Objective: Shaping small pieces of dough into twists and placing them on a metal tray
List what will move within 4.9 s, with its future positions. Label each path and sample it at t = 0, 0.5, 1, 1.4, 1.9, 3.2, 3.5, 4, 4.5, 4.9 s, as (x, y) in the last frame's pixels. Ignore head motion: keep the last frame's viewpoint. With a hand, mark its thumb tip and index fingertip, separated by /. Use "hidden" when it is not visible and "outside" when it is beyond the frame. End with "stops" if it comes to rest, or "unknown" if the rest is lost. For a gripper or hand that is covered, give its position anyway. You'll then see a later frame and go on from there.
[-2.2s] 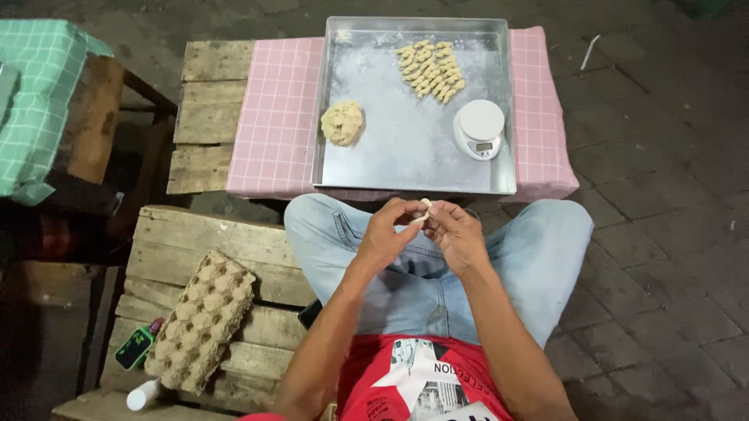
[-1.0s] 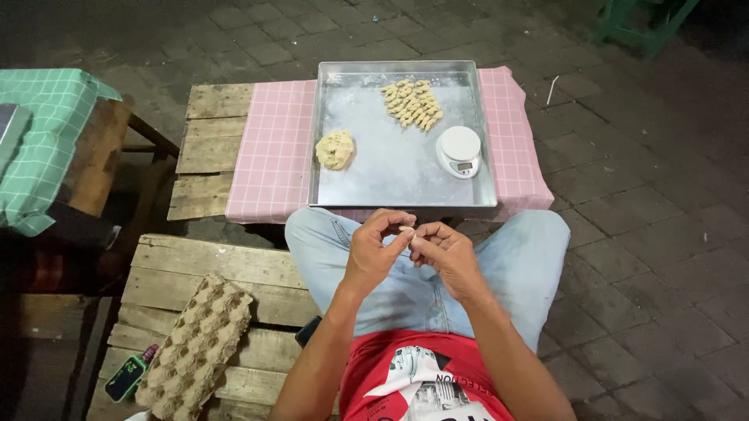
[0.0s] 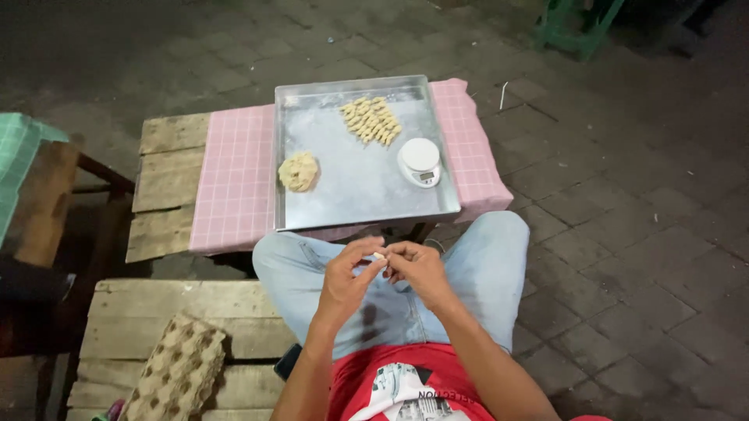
small dough twist: (379, 256) (375, 252) (375, 252) (379, 259) (379, 261) (376, 254) (379, 259) (383, 262) (385, 242) (377, 217)
left hand: (384, 261)/(384, 251) (377, 253)/(370, 244) (380, 265)/(376, 254) (381, 263)/(379, 252) (371, 255)/(371, 257) (374, 262)/(370, 252) (378, 265)/(375, 249) (373, 263)/(375, 254) (371, 246)/(370, 237) (370, 215)/(368, 211)
right hand: (388, 261)/(385, 255) (377, 267)/(383, 257) (383, 260)/(386, 255) (383, 265)/(386, 260) (377, 265)/(377, 249) (379, 263)/(379, 250) (388, 258)/(384, 248) (387, 262)/(388, 247) (395, 244)/(396, 229) (398, 218)/(397, 214)

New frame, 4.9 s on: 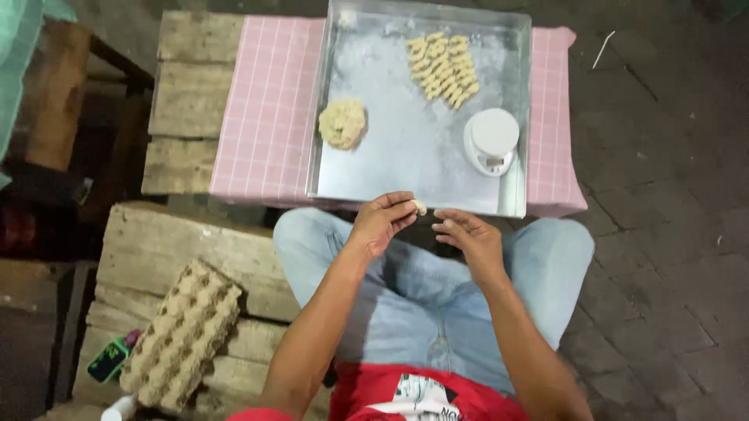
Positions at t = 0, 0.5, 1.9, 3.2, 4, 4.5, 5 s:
small dough twist: (419, 207) (422, 150) (439, 154) (439, 96) stops
left hand: (412, 203)/(410, 196) (419, 150)/(417, 142) (432, 137)/(431, 140) (442, 94)/(443, 94) (342, 132)/(325, 117) (341, 120)/(333, 118) (365, 136)/(362, 135)
right hand: (446, 222)/(445, 213) (477, 180)/(476, 177) (445, 146)/(446, 138) (470, 165)/(471, 156) (455, 169)/(458, 165) (453, 170)/(458, 167) (443, 167)/(447, 161)

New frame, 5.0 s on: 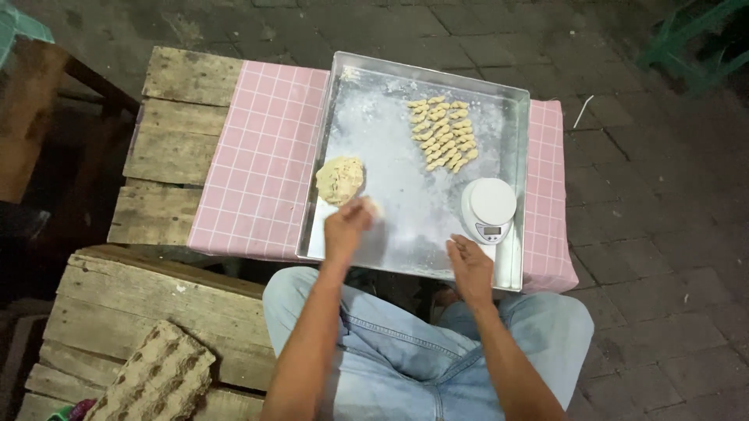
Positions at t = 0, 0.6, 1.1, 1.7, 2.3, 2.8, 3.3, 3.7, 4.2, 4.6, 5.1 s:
large dough lump: (341, 180) (341, 180) (347, 174) (342, 170) (338, 191) (336, 201) stops
small dough piece: (371, 207) (500, 209) (506, 197) (506, 197) (506, 197) (506, 197) (506, 197) (502, 201) (449, 247) (428, 256) (417, 247)
left hand: (369, 207)/(364, 202) (410, 227)/(406, 220) (387, 200)/(369, 166) (364, 173)/(346, 149) (369, 185)/(353, 176) (374, 196)/(355, 186) (353, 205)/(359, 182) (318, 243)/(322, 219) (444, 251)/(439, 231) (415, 244)/(418, 238) (415, 242)/(411, 232)
right hand: (448, 243)/(451, 236) (495, 211)/(500, 207) (492, 269)/(504, 250) (479, 256)/(485, 245) (468, 260)/(475, 247) (470, 262)/(476, 249) (470, 250)/(473, 239) (489, 199)/(504, 197) (445, 254)/(450, 244) (435, 254)/(433, 246) (333, 211)/(335, 205)

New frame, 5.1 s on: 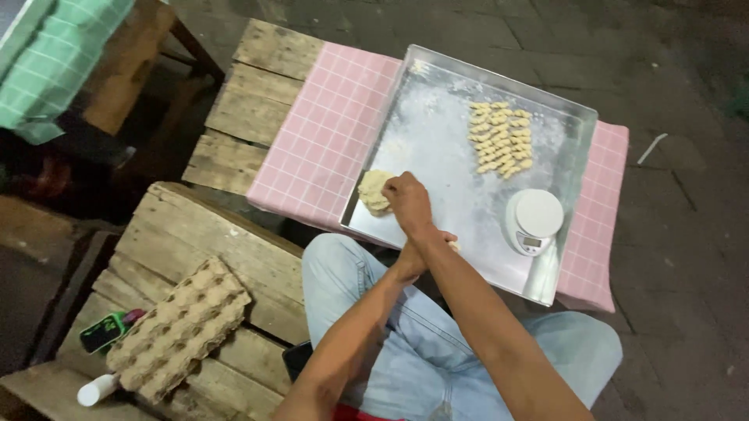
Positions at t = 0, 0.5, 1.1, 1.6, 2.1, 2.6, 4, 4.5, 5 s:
small dough piece: (453, 246) (456, 251) (462, 263) (455, 269) (459, 269) (465, 272) hidden hidden hidden
left hand: (451, 242)/(449, 233) (451, 252)/(452, 246) (453, 262)/(458, 265) (444, 270)/(456, 264) (451, 267)/(454, 265) (456, 268)/(461, 273) (452, 259)/(466, 267) (500, 275)/(526, 261) (466, 248)/(485, 241)
right hand: (382, 194)/(385, 190) (462, 258)/(463, 251) (463, 270)/(463, 261) (454, 277)/(452, 271) (458, 275)/(455, 270) (459, 275)/(459, 268) (466, 290)/(460, 242) unknown

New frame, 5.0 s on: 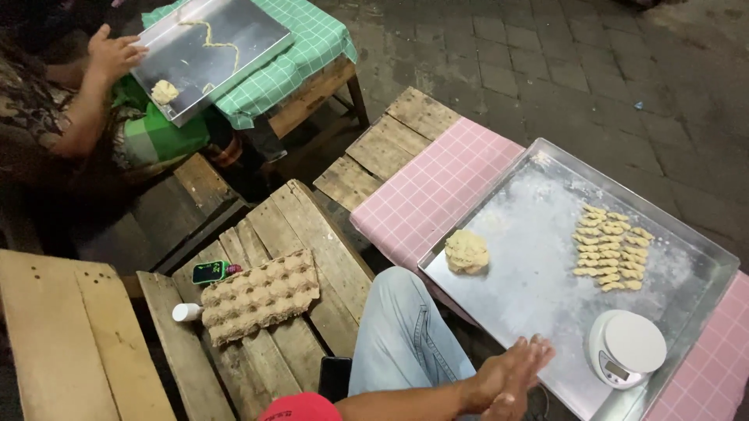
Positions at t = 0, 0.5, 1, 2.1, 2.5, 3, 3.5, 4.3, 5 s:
left hand: (523, 339)/(545, 339) (520, 345)/(519, 339) (490, 196)/(468, 175) (487, 196)/(475, 186) (492, 198)/(478, 188) (493, 200)/(475, 189) (497, 202)/(477, 190) (523, 251)/(523, 243) (560, 261)/(527, 230)
right hand: (556, 417)/(583, 388) (530, 350)/(517, 331) (530, 321)/(534, 291) (500, 286)/(523, 263) (502, 246)/(520, 220) (497, 268)/(519, 247) (506, 224)/(527, 201) (650, 361)/(688, 367) (673, 348)/(693, 359)

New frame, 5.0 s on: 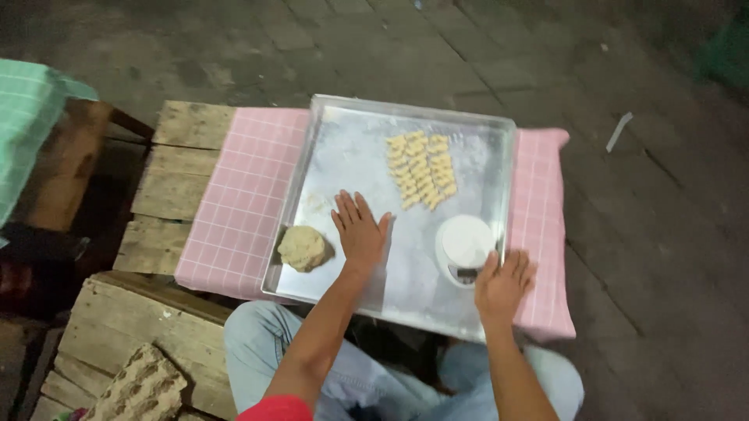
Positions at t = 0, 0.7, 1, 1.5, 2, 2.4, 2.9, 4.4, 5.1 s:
left hand: (392, 213)/(357, 195) (396, 191)/(361, 165) (397, 239)/(366, 205) (393, 185)/(362, 158) (391, 214)/(364, 187) (388, 183)/(357, 156) (389, 191)/(358, 164) (386, 186)/(353, 163) (385, 174)/(357, 148)
right hand: (492, 253)/(512, 250) (484, 246)/(503, 244) (481, 249)/(503, 247) (484, 250)/(502, 248) (477, 259)/(497, 253) (477, 251)/(493, 247) (474, 244)/(489, 239) (479, 252)/(504, 247) (477, 249)/(502, 246)

